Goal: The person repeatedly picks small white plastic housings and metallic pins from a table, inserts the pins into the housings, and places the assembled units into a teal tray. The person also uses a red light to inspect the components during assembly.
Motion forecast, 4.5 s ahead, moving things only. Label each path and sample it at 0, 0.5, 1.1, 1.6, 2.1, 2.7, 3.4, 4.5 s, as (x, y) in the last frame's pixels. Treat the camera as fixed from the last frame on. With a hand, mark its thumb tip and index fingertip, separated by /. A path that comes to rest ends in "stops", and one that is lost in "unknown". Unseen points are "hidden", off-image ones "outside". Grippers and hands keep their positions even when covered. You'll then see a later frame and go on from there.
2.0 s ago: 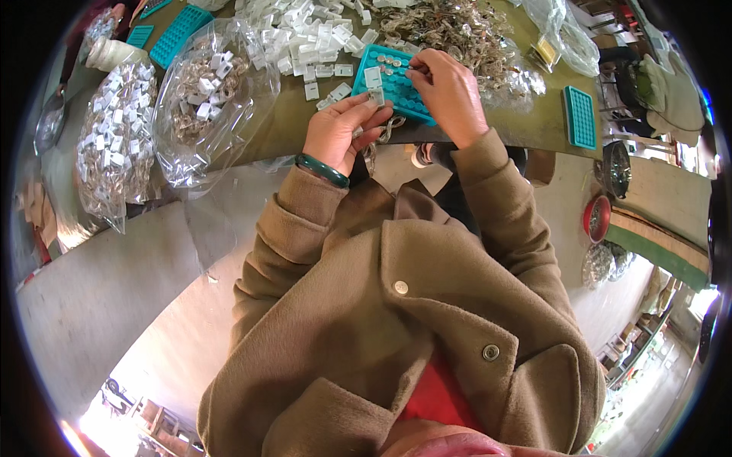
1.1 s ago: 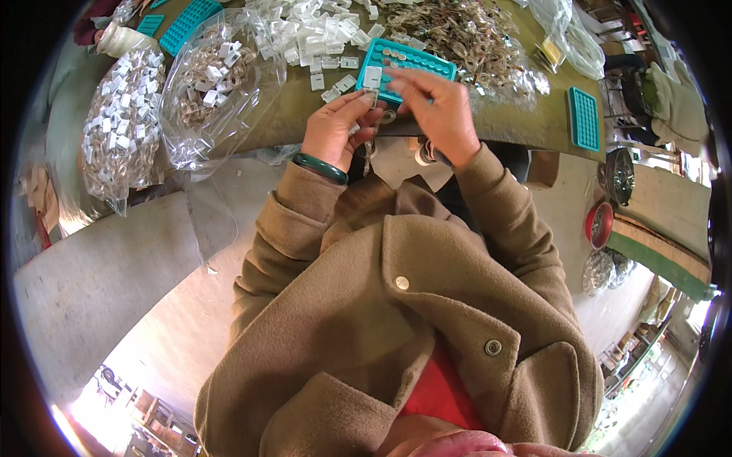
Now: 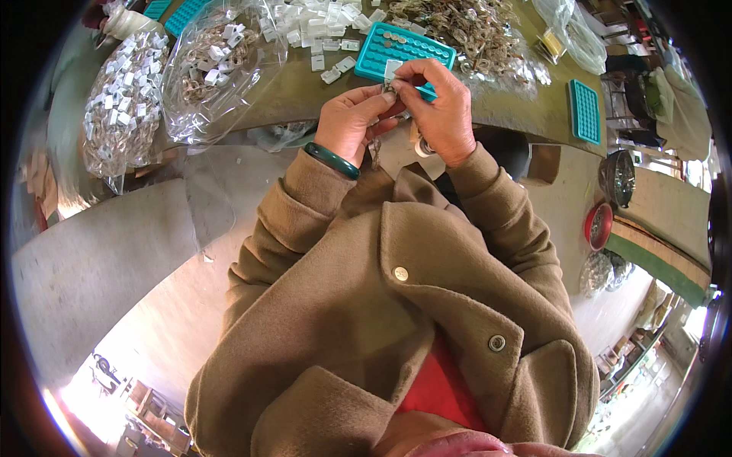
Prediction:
white plastic housing with wired light string: (391, 78) (402, 86) (415, 105) (413, 111) (428, 134) (429, 127) (430, 118) (414, 107)
left hand: (385, 93)/(393, 88) (394, 105)/(396, 90) (396, 111)/(408, 110) (390, 98)/(407, 108) (410, 111)/(422, 132) (423, 124)/(434, 133) (416, 109)/(430, 124) (399, 98)/(410, 112)
right hand: (399, 83)/(403, 74) (407, 101)/(412, 90) (417, 101)/(398, 111) (426, 125)/(405, 100) (432, 143)/(433, 123) (473, 122)/(480, 106) (462, 117)/(453, 102) (432, 113)/(431, 109)

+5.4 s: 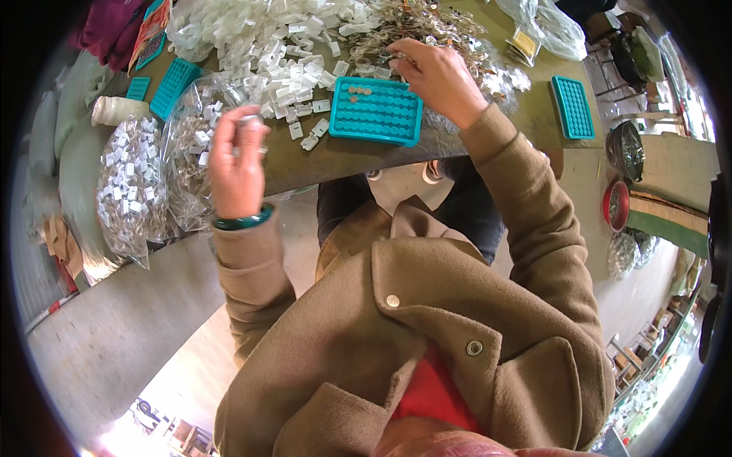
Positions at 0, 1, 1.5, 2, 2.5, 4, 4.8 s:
coiled light wire with metal contacts: hidden (361, 144) (381, 152) (372, 138) (373, 141) (379, 165) (381, 189)
left hand: (253, 124)/(255, 114) (345, 121)/(353, 115) (358, 147)/(363, 153) (364, 152)/(367, 150) (355, 159)/(355, 155) (365, 148)/(367, 134) (365, 155)/(362, 132)
right hand: (396, 64)/(395, 54) (380, 116)/(366, 107) (398, 163)/(382, 144) (377, 145)/(379, 145) (379, 145)/(386, 142) (378, 140)/(379, 137) (382, 156)/(381, 158)

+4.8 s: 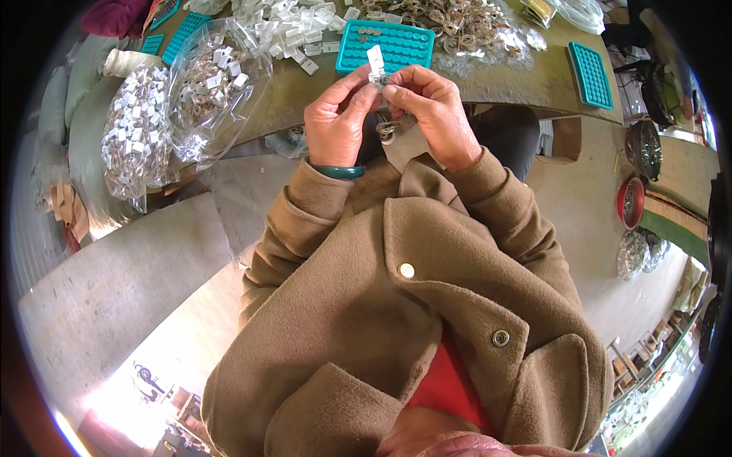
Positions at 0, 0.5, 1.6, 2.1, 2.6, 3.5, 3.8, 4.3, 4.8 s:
white hinged plastic housing: (376, 66) (371, 72) (341, 75) (356, 79) (350, 61) (351, 65) (349, 65) (355, 62) (369, 68)
coiled light wire with metal contacts: (387, 123) (388, 129) (374, 95) (376, 93) (378, 91) (370, 97) (371, 103) hidden hidden
left hand: (371, 88)/(370, 67) (372, 84)/(374, 79) (333, 81)/(346, 79) (360, 86)/(368, 84) (346, 75)/(356, 69) (345, 76)/(353, 74) (344, 74)/(354, 74) (354, 78)/(363, 74) (364, 86)/(367, 75)
right hand: (388, 87)/(387, 90) (387, 99)/(383, 92) (395, 57)/(389, 52) (383, 36)/(388, 32) (380, 37)/(384, 28) (377, 50)/(370, 41) (369, 43)/(366, 39) (366, 64)/(363, 54) (377, 78)/(381, 66)

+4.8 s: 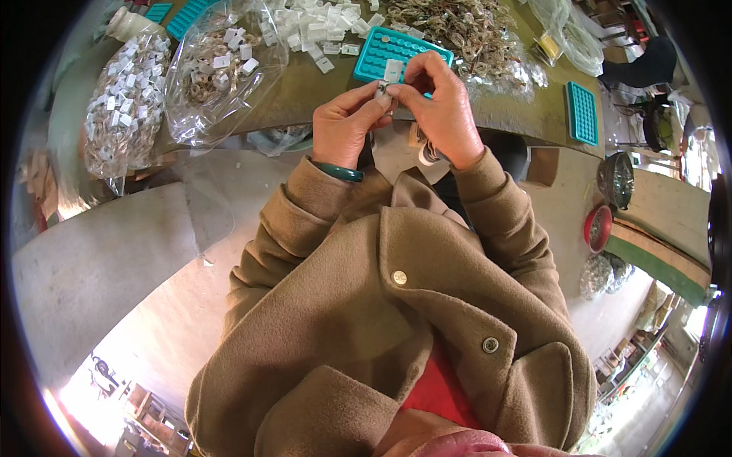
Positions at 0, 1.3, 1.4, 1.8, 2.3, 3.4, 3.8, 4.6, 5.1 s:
white hinged plastic housing: (390, 78) (407, 122) (410, 123) (426, 136) (424, 131) (430, 133) (428, 128) (425, 116) (410, 111)
coiled light wire with metal contacts: hidden (404, 143) (405, 143) (432, 158) (409, 162) (411, 162) (405, 153) (403, 163) (406, 155)
left hand: (382, 95)/(384, 84) (389, 108)/(404, 123) (393, 111)/(407, 127) (421, 141)/(430, 141) (418, 130)/(430, 135) (425, 134)/(434, 137) (420, 119)/(434, 128) (404, 108)/(424, 123) (394, 103)/(409, 113)
right hand: (395, 90)/(402, 78) (409, 132)/(408, 107) (413, 135)/(412, 112) (451, 143)/(459, 115) (446, 127)/(451, 108) (471, 130)/(471, 121) (490, 102)/(485, 93) (439, 119)/(441, 115) (424, 113)/(423, 111)

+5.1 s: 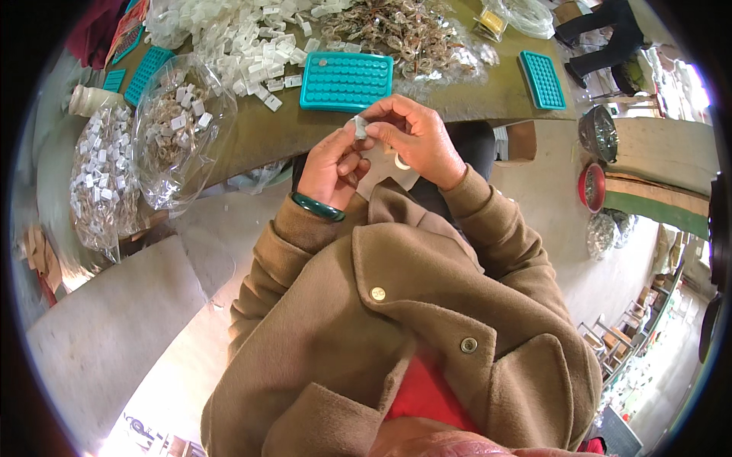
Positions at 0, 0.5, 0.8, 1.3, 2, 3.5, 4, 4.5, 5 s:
coiled light wire with metal contacts: hidden hidden hidden (436, 42) (359, 8) (349, 110) (341, 118) (338, 137) (344, 147)
left hand: (344, 124)/(361, 130) (366, 127)/(372, 131) (369, 118)/(378, 117) (365, 108)/(381, 110) (288, 80)/(296, 69) (318, 115)/(319, 107) (265, 66)/(252, 68) (324, 119)/(324, 103) (312, 126)/(317, 110)
right hand: (374, 127)/(373, 125) (382, 127)/(380, 122) (423, 40)/(424, 36) (439, 29)/(434, 27) (372, 0)/outside (359, 93)/(359, 92) (344, 107)/(348, 109) (335, 106)/(335, 108) (340, 114)/(338, 116)

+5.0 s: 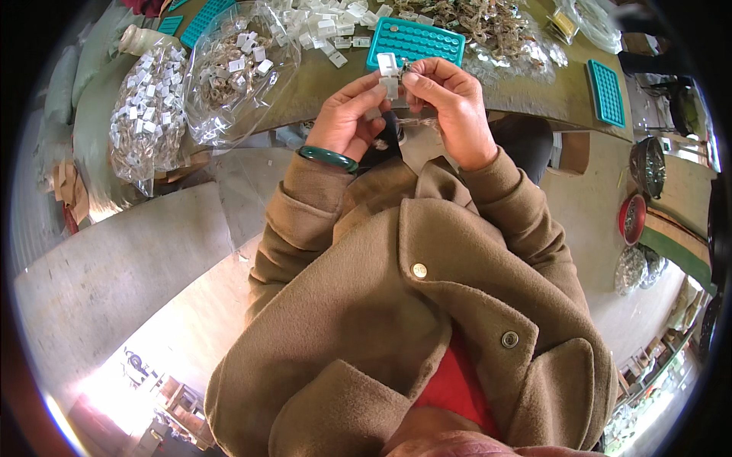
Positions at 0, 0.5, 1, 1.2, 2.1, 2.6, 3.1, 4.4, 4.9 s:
teal battery tray: (416, 47) (416, 47) (416, 47) (416, 47) (416, 47) (415, 49) (414, 50) (625, 84) (604, 87)
white hinged plastic housing: (388, 73) (388, 66) (386, 69) (378, 77) (358, 67) (357, 86) (366, 82) (387, 92) (388, 94)
coiled light wire with metal contacts: (407, 112) (409, 121) (407, 128) (405, 120) (396, 89) (398, 103) (401, 109) (416, 126) (417, 125)
left hand: (377, 87)/(383, 73) (385, 89)/(380, 66) (387, 83)/(390, 80) (376, 83)/(384, 79) (352, 75)/(363, 72) (363, 94)/(369, 87) (364, 94)/(371, 90) (383, 103)/(391, 97) (386, 105)/(392, 101)
right hand: (408, 79)/(405, 80) (403, 89)/(399, 91) (400, 95)/(399, 90) (406, 95)/(404, 80) (431, 66)/(430, 60) (425, 81)/(428, 69) (434, 69)/(440, 60) (614, 87)/(619, 92) (595, 87)/(602, 97)

